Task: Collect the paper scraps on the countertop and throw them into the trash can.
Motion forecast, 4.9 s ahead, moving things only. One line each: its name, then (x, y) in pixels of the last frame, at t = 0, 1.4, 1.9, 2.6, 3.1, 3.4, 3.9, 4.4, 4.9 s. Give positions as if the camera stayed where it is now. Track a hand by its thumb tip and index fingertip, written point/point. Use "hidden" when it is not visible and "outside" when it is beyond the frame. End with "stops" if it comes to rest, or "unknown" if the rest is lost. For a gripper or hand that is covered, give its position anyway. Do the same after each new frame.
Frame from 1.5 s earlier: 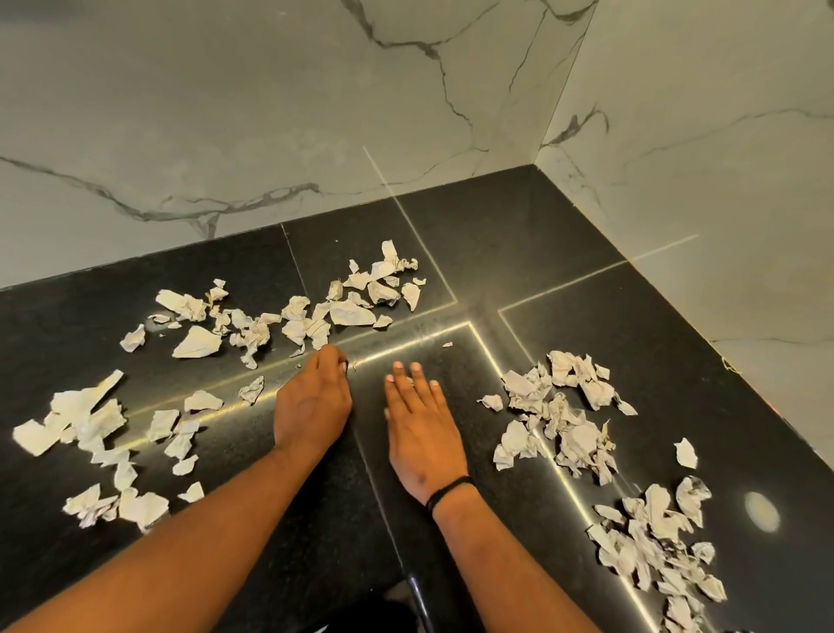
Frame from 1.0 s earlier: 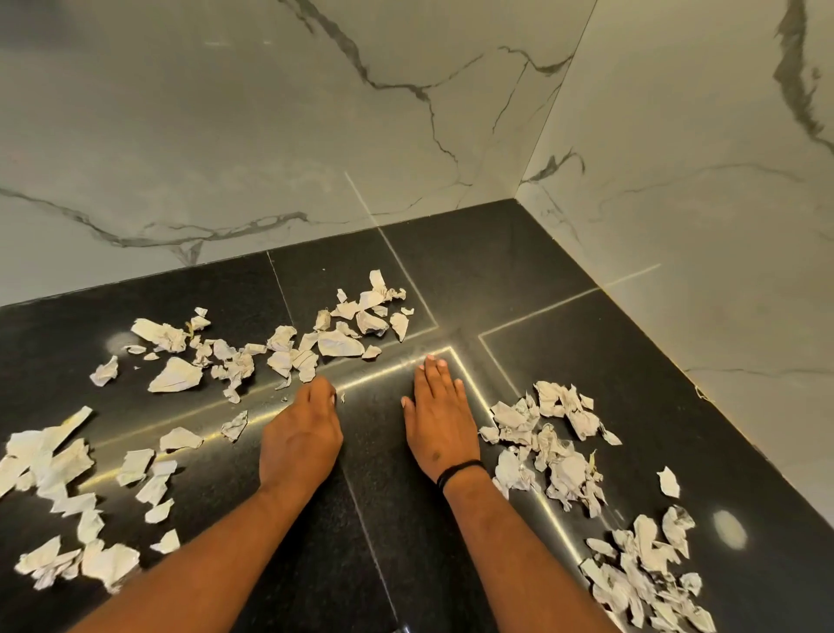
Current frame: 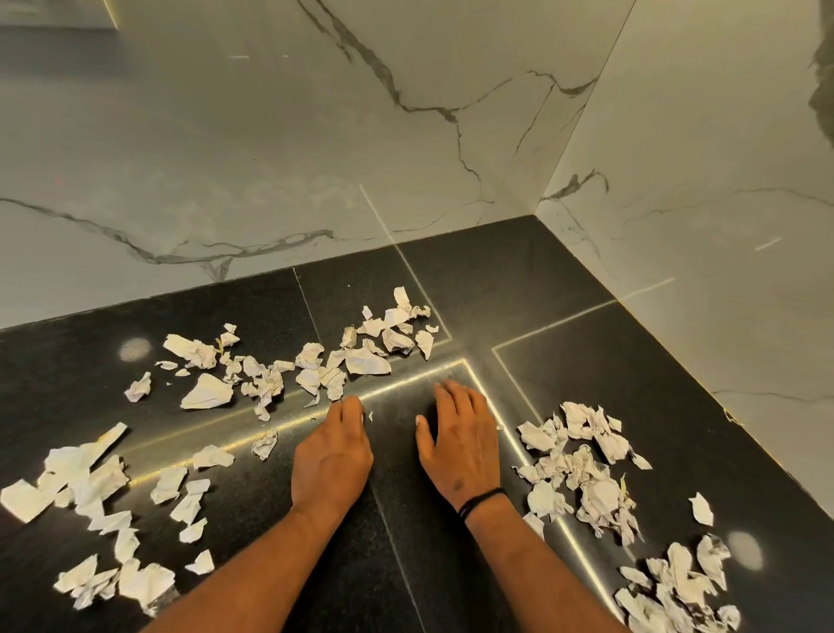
broad white paper scrap: (366, 363) (366, 363) (366, 363) (366, 363) (366, 363) (366, 363) (411, 394) (440, 414) (473, 437)
right hand: (419, 418)/(435, 389) (408, 348)/(418, 320) (430, 373)/(439, 389) (434, 367)/(440, 377) (419, 363)/(422, 348) (394, 386)/(395, 354) (418, 409)/(419, 396) (438, 402)/(432, 374) (376, 426)/(360, 394)

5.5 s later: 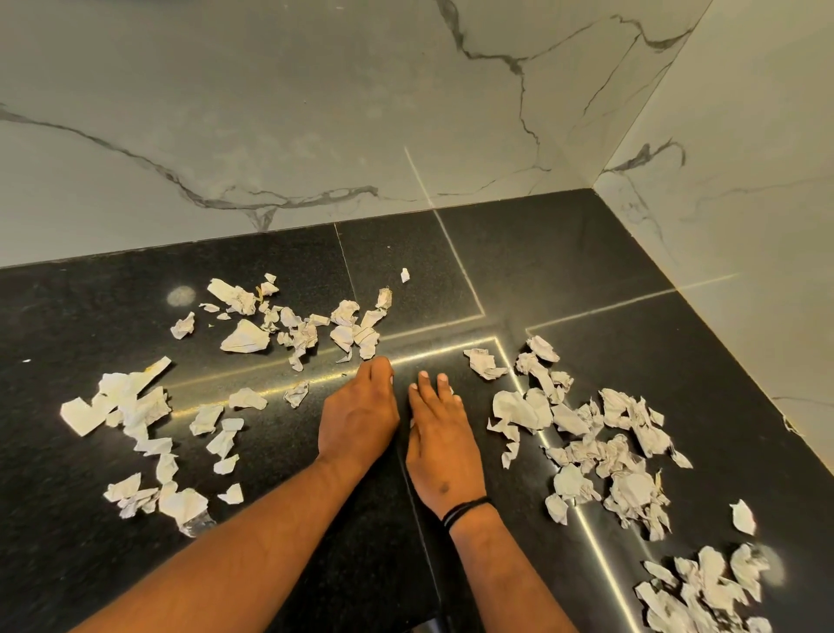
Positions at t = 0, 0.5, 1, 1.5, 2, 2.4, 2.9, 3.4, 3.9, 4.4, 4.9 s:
paper scrap with dark printed tip: (186, 508) (186, 508) (186, 508) (186, 508) (186, 508) (186, 508) (186, 508) (176, 500) (116, 529) (39, 632) (39, 632)
left hand: (384, 377)/(383, 385) (388, 382)/(382, 373) (376, 438)/(355, 377) (373, 467)/(352, 387) (298, 473)/(306, 459) (251, 455)/(237, 461) (51, 491)/(54, 469) (79, 472)/(62, 466) (84, 470)/(59, 470) (77, 474)/(50, 477) (72, 478)/(48, 478)
right hand: (420, 421)/(413, 384) (396, 371)/(379, 342) (433, 408)/(429, 398) (370, 373)/(375, 334) (305, 430)/(289, 395) (328, 420)/(335, 390) (288, 446)/(290, 398) (235, 528)/(225, 471) (173, 569)/(174, 493) (123, 580)/(121, 511) (231, 496)/(250, 439)

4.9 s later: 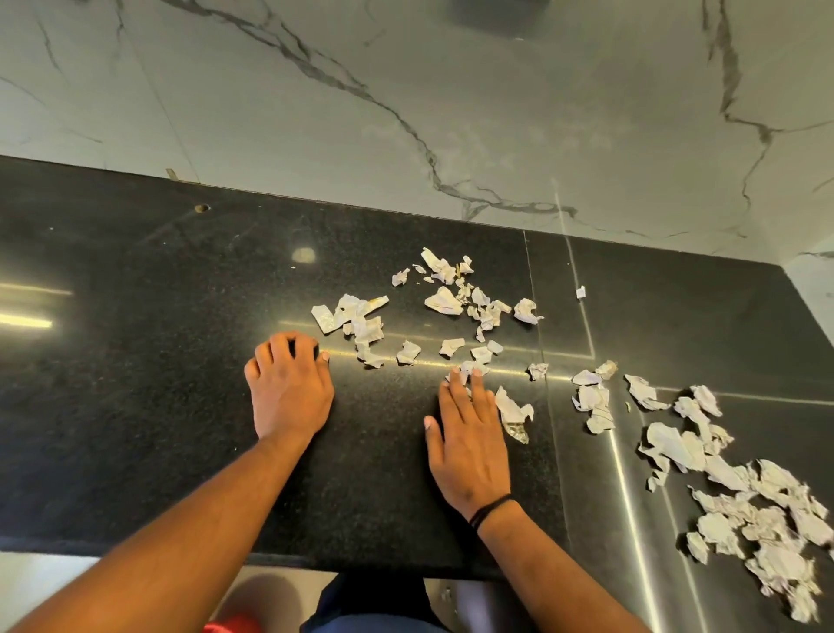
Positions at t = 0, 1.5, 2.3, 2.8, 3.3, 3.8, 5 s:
long white paper scrap: (347, 311) (347, 311) (347, 311) (343, 310) (417, 360) (466, 391) (527, 415)
left hand: (318, 359)/(303, 354) (329, 357)/(307, 352) (327, 357)/(307, 352) (327, 356)/(307, 351) (327, 356)/(308, 351) (360, 346)/(374, 321) (386, 330)/(384, 319)
right hand: (431, 416)/(443, 380) (365, 387)/(365, 348) (367, 372)/(374, 338) (357, 343)/(362, 309) (410, 390)/(419, 364) (473, 385)/(477, 355) (477, 358)/(493, 331)

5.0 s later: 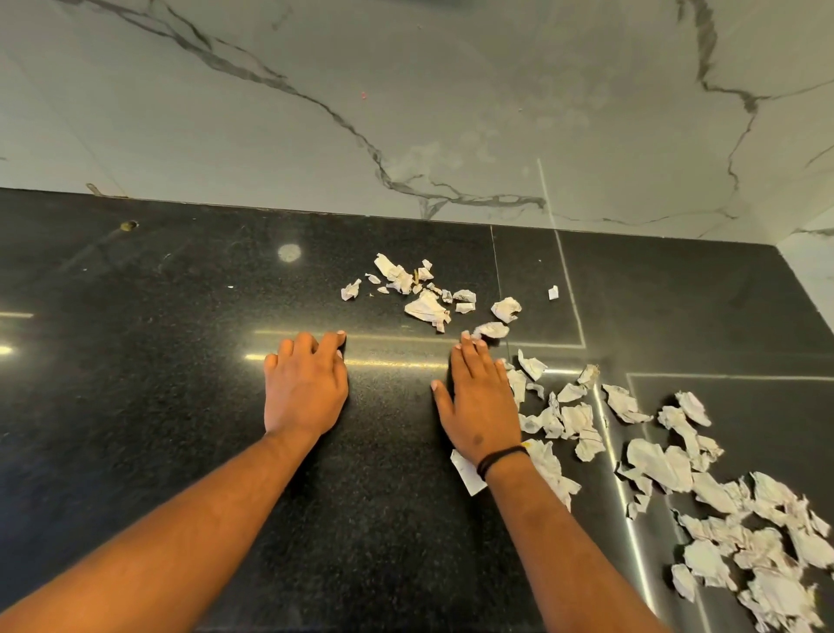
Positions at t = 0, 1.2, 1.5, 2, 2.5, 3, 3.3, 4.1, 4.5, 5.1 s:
triangular white paper scrap: (426, 309) (430, 310) (479, 343) hidden hidden hidden hidden hidden hidden hidden
narrow crumpled paper scrap: (394, 273) (394, 273) (394, 273) (394, 273) (394, 273) (394, 273) (392, 268) (387, 263) (439, 279) (496, 340)
right hand: (437, 379)/(456, 345) (421, 351)/(422, 320) (474, 346)/(481, 342) (470, 346)/(479, 347) (412, 306)/(421, 273) (447, 323)/(461, 315) (340, 307)/(334, 286) (380, 291)/(389, 266) (402, 307)/(427, 285) (404, 295)/(409, 265)

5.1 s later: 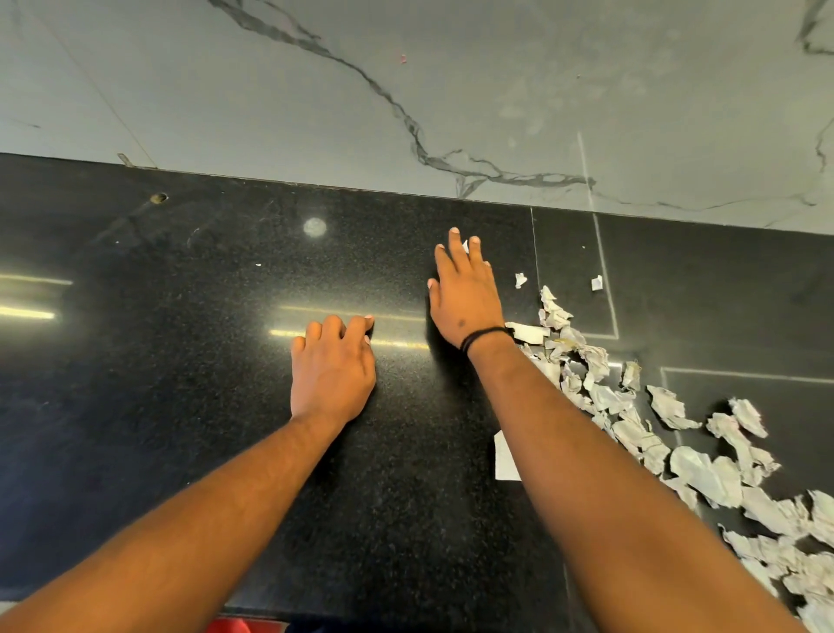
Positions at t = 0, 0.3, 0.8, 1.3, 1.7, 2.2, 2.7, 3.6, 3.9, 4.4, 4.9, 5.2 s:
pile of white paper scraps: (691, 467) (691, 467) (691, 467) (691, 467) (691, 467) (691, 467) (691, 467) (691, 467) (702, 491) (731, 502) (717, 490) (726, 489)
long white paper scrap: (506, 461) (506, 461) (506, 461) (506, 461) (506, 461) (528, 469) (568, 473) (575, 505) (596, 522) (653, 510) (650, 504) (645, 501)
left hand: (362, 339)/(360, 328) (361, 339)/(359, 326) (361, 340)/(359, 325) (361, 339)/(358, 325) (362, 340)/(358, 326) (362, 342)/(360, 324) (361, 341)/(358, 327) (479, 361)/(485, 335) (496, 370)/(499, 349) (495, 367)/(498, 347) (496, 365)/(499, 346) (491, 363)/(486, 340)
right hand: (436, 280)/(442, 249) (468, 288)/(490, 263) (530, 294)/(545, 274) (584, 310)/(575, 309) (516, 348)/(523, 339) (420, 436)/(420, 398) (446, 415)/(453, 377) (500, 498)/(492, 456) (521, 521)/(509, 475) (513, 458)/(534, 421) (559, 432)/(593, 398) (490, 394)/(499, 356)

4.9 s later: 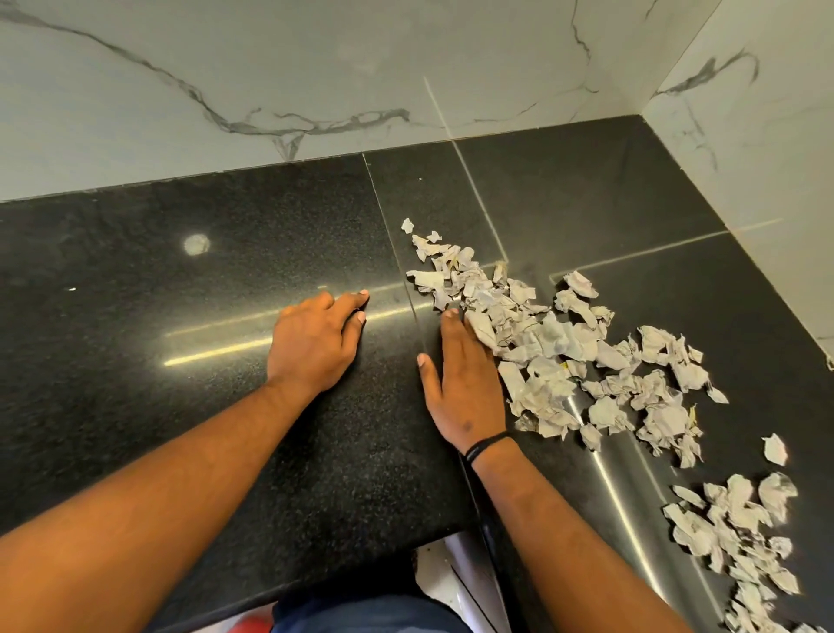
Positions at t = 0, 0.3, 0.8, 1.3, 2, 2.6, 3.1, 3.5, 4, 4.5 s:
pile of white paper scraps: (554, 350) (560, 347) (560, 347) (564, 344) (585, 342) (582, 359) stops
left hand: (357, 311)/(359, 293) (354, 312)/(346, 292) (353, 311)/(345, 298) (354, 310)/(345, 295) (354, 312)/(344, 296) (354, 312)/(345, 295) (354, 312)/(346, 296) (354, 312)/(346, 296) (355, 311)/(350, 294) (370, 292)/(364, 279)
right hand: (427, 352)/(451, 312) (357, 339)/(361, 302) (391, 335)/(388, 297) (447, 284)/(460, 253) (445, 236)/(461, 212) (422, 290)/(429, 262) (417, 356)/(421, 326) (425, 367)/(427, 334) (396, 386)/(399, 354) (421, 389)/(409, 365)

